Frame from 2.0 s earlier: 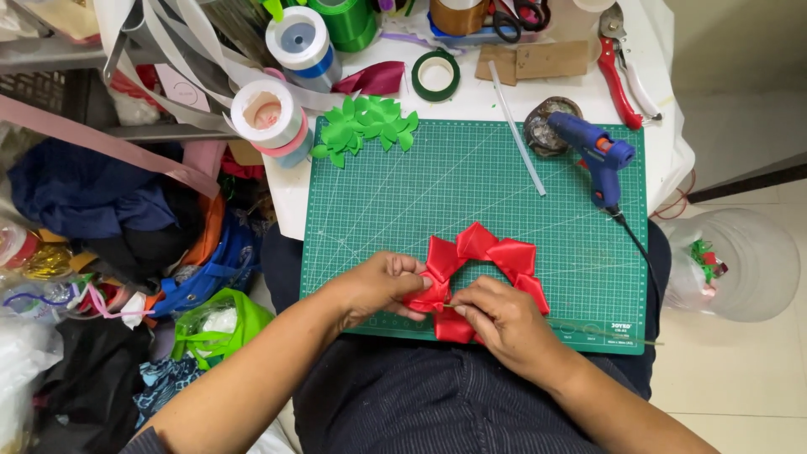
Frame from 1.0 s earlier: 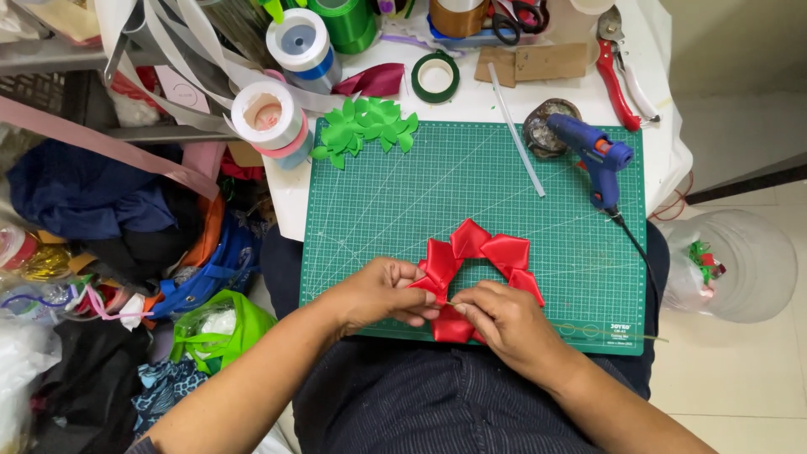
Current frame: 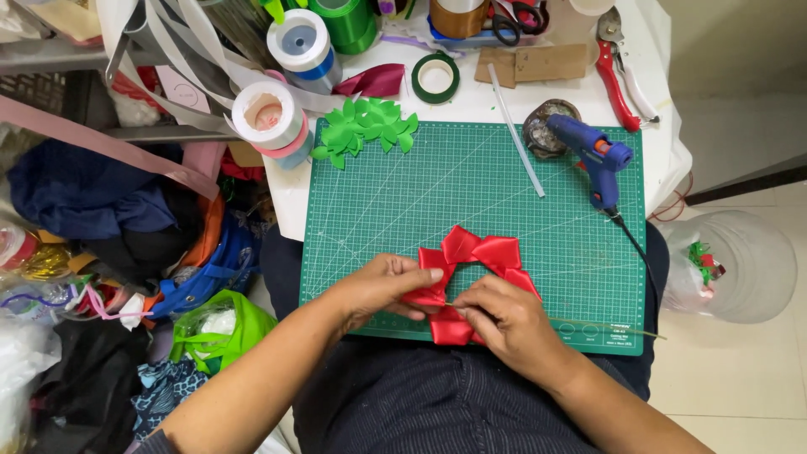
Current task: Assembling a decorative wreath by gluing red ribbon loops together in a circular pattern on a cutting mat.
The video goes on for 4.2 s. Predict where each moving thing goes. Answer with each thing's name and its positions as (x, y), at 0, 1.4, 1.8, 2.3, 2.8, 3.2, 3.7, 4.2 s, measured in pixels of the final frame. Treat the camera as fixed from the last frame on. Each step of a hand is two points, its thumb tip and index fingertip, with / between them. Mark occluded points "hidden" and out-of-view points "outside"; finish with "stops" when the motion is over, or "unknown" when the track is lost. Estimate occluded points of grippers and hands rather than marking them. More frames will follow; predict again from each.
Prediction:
thin green wire stem: (555, 320) (559, 320) (557, 332) (556, 320) (553, 340) (553, 341) (558, 334) (560, 333)
left hand: (441, 276)/(439, 296) (437, 287)/(445, 295) (434, 284)/(444, 294) (428, 276)/(437, 292) (440, 298)/(444, 301) (442, 297)/(446, 295) (414, 247)/(438, 290) (441, 264)/(438, 287)

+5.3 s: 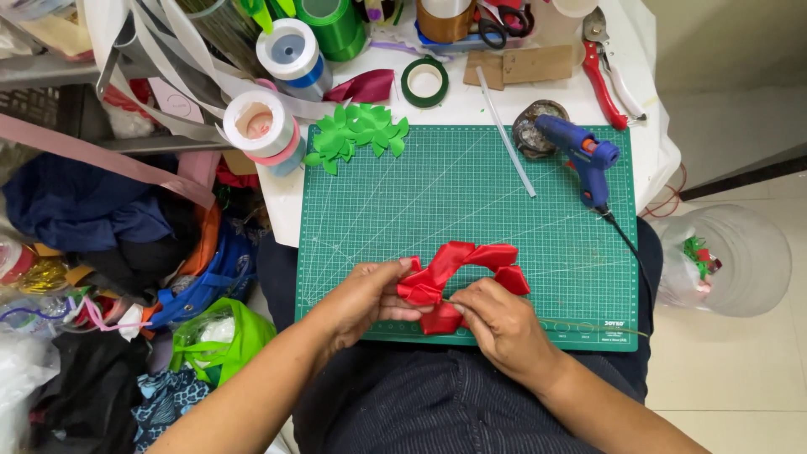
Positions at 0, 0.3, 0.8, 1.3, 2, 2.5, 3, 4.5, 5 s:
red ribbon petal ring: (451, 275) (452, 273) (453, 271) (451, 269) (452, 271) (452, 268) (442, 260) (440, 253) (436, 255)
thin green wire stem: (547, 325) (545, 327) (548, 330) (537, 337) (528, 343) (520, 342) (506, 333) (478, 299) (482, 307)
blue hot glue gun: (584, 154) (584, 154) (584, 154) (584, 154) (584, 154) (584, 154) (584, 154) (498, 291) (510, 281)
left hand: (413, 260)/(431, 284) (428, 291)/(431, 290) (426, 286)/(431, 288) (436, 289)/(435, 288) (437, 288)/(434, 279) (428, 281)/(429, 277) (416, 259)/(410, 252) (421, 266)/(421, 257) (419, 267)/(417, 261)
right hand: (457, 307)/(450, 298) (456, 307)/(449, 296) (458, 305)/(452, 296) (458, 301)/(451, 292) (457, 304)/(451, 297) (458, 306)/(454, 287) (561, 184)/(597, 156) (492, 307)/(503, 309) (505, 300)/(517, 289)

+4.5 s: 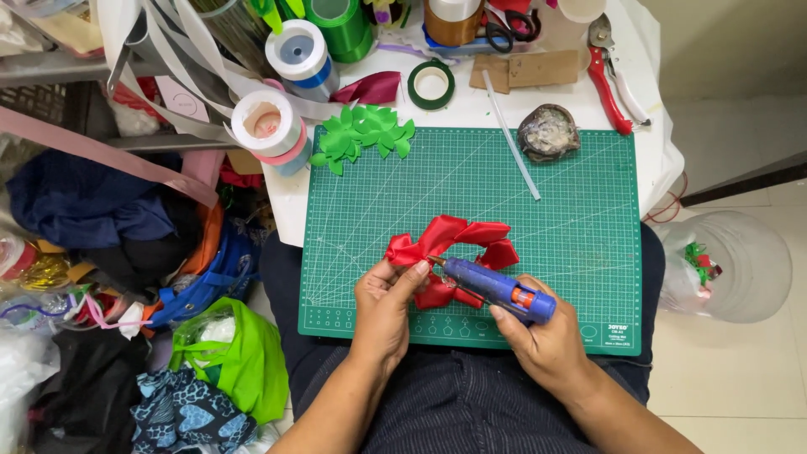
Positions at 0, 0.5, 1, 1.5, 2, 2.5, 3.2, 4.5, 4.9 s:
thin green wire stem: (482, 299) (485, 306) (487, 310) (488, 311) (489, 312) (489, 312) (488, 311) (504, 306) (539, 308)
blue hot glue gun: (502, 290) (513, 281) (517, 279) (518, 276) (519, 274) (525, 275) (528, 280) (595, 155) (595, 155)
left hand: (425, 265)/(424, 257) (422, 266)/(421, 260) (416, 263)/(415, 257) (416, 263)/(414, 253) (417, 263)/(416, 257) (416, 264)/(414, 256) (408, 260)/(407, 255) (427, 261)/(424, 258) (423, 272)/(433, 253)
right hand: (495, 307)/(506, 309) (508, 300)/(520, 290) (514, 297)/(525, 288) (513, 293)/(525, 299) (514, 292)/(525, 287) (519, 293)/(529, 293) (523, 298)/(532, 297) (473, 303)/(477, 282) (493, 302)/(484, 292)

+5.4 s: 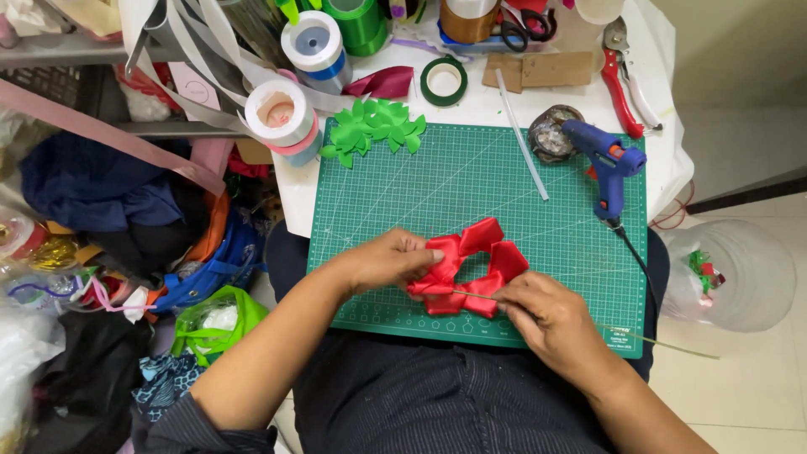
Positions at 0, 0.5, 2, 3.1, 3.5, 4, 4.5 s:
red ribbon petal ring: (464, 267) (464, 277) (460, 281) (455, 296) stops
thin green wire stem: (567, 318) (567, 317) (550, 333) (561, 326) (557, 325) (553, 328) (554, 331)
left hand: (443, 255)/(409, 265) (439, 265)/(439, 291) (446, 277)/(448, 279) (445, 271)/(424, 286) (441, 265)/(421, 286) (437, 267)/(409, 284) (433, 270)/(436, 292)
right hand: (500, 306)/(493, 296) (502, 303)/(492, 297) (495, 307)/(485, 295) (482, 316)/(473, 311) (488, 313)/(476, 305) stops

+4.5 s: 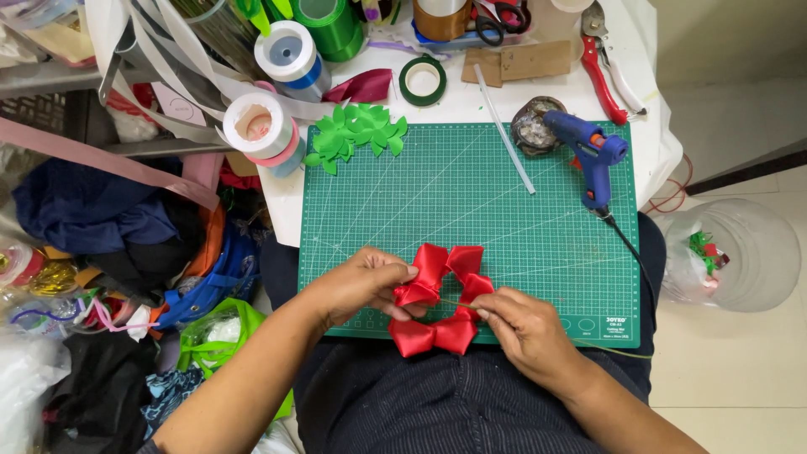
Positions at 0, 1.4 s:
red ribbon petal ring: (439, 298) (447, 279)
left hand: (419, 273)/(425, 295) (419, 257)/(416, 282)

